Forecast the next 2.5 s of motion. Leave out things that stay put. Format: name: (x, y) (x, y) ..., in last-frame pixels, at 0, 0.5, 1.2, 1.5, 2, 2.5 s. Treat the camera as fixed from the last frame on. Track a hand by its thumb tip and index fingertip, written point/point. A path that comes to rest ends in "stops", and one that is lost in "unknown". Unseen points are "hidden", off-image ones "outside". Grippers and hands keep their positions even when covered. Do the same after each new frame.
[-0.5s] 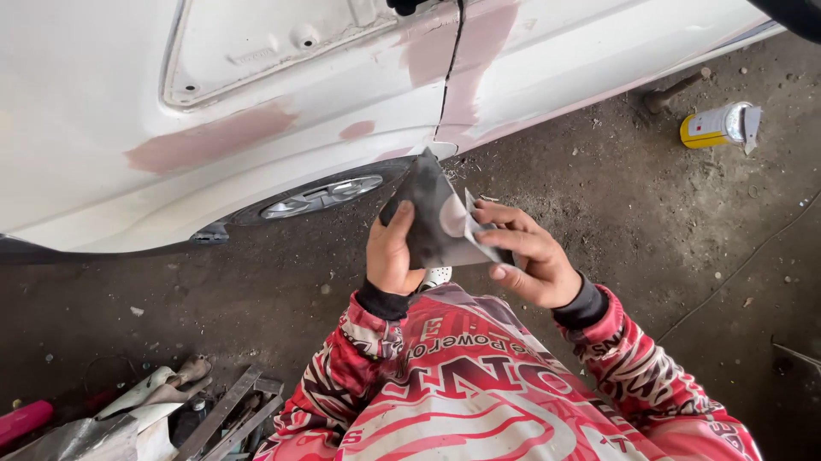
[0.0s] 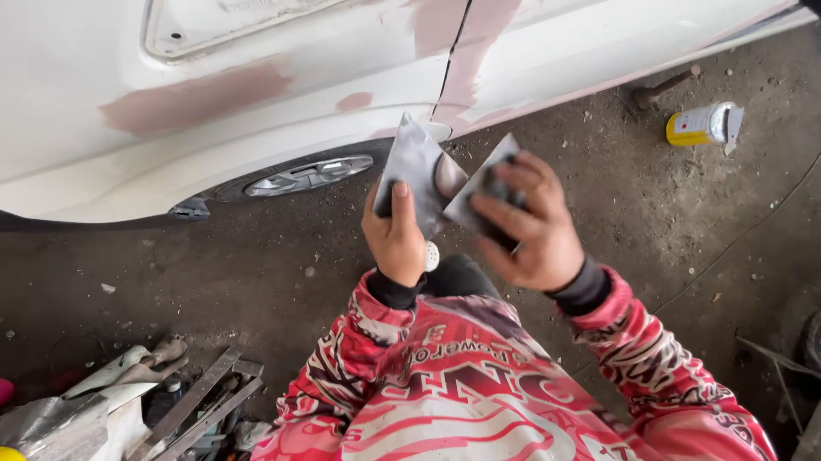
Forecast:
large metal putty spreader with pink filler: (416, 177) (372, 214) (385, 216) (389, 218) (383, 217) (391, 220)
small metal putty spreader with black grip: (495, 192) (486, 43) outside outside outside outside
left hand: (400, 184)/(409, 176) (344, 229)/(357, 224) (358, 229)/(369, 218) (363, 228)/(378, 227) stops
right hand: (485, 239)/(478, 200) (492, 86)/(472, 66) (447, 24)/(430, 2) (434, 17)/(411, 3) (411, 1)/outside (445, 31)/(423, 16)

